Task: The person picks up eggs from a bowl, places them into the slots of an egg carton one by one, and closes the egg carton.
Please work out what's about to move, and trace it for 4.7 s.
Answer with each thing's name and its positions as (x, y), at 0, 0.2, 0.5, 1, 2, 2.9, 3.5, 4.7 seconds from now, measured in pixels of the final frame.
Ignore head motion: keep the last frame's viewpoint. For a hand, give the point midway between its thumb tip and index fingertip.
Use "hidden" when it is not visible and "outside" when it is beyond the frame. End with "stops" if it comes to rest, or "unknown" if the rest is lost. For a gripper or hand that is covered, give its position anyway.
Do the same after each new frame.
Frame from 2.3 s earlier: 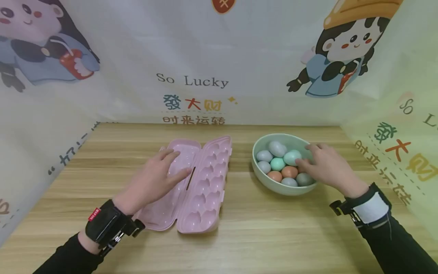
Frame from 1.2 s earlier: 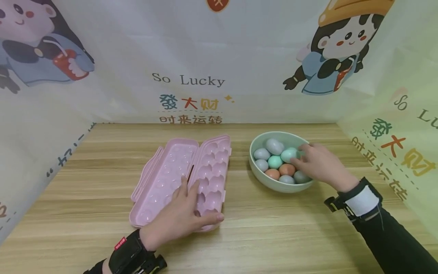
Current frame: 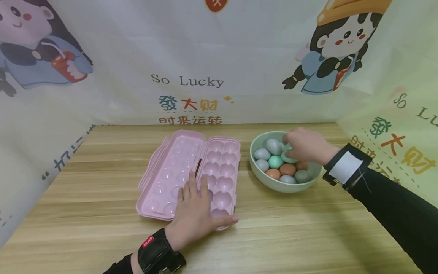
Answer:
mint green egg: (289, 155) (288, 155) (287, 155) hidden hidden (270, 143) (259, 137) (223, 137)
right hand: (276, 150) (281, 154) (279, 155) (276, 155) (276, 160) (259, 144) (249, 139) (218, 136)

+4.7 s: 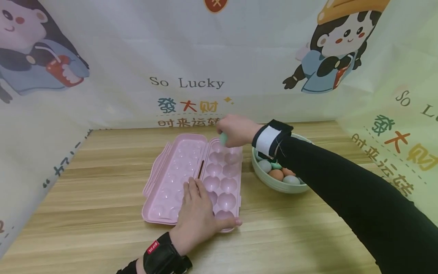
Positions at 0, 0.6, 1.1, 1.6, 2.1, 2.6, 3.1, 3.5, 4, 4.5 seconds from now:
mint green egg: (224, 139) (218, 142) (216, 146) (216, 147) (218, 146) stops
right hand: (219, 138) (214, 143) (211, 143) (211, 142) (215, 140) (235, 126) (260, 141) (273, 158) (275, 165) (277, 178)

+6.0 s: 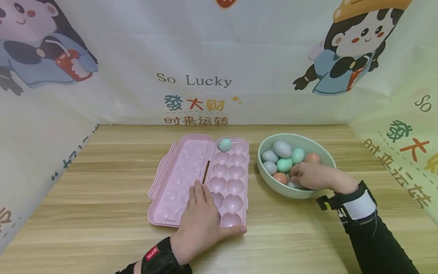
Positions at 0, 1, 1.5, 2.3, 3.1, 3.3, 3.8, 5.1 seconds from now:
gray egg: (294, 184) (295, 182) (295, 182) (297, 179) (297, 165) (296, 163) (290, 162) (245, 136)
right hand: (281, 179) (280, 180) (282, 180) (284, 176) (282, 163) (281, 161) (276, 159) (242, 133)

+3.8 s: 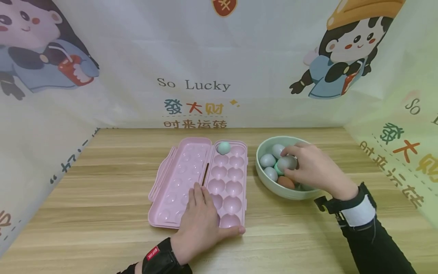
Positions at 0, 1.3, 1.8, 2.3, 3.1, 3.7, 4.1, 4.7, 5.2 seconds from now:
gray egg: (287, 164) (243, 138) (236, 142) (236, 145) (235, 150) stops
right hand: (274, 161) (241, 135) (232, 140) (233, 143) (229, 149) stops

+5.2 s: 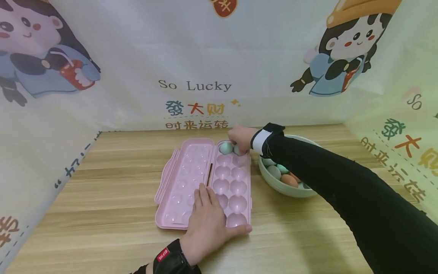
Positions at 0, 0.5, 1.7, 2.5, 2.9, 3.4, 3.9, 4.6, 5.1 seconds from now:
right hand: (232, 147) (230, 141) (271, 150) (282, 156) (279, 158) (274, 177) (274, 178) (278, 177) (281, 175)

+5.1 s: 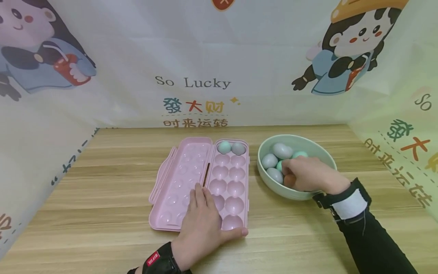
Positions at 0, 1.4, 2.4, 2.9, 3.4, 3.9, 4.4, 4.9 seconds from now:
brown egg: (290, 180) (294, 173) (293, 172) (293, 171) (293, 170) (289, 165) (275, 158) (253, 143)
right hand: (280, 176) (281, 173) (280, 172) (279, 171) (279, 169) (274, 163) (261, 158) (246, 145)

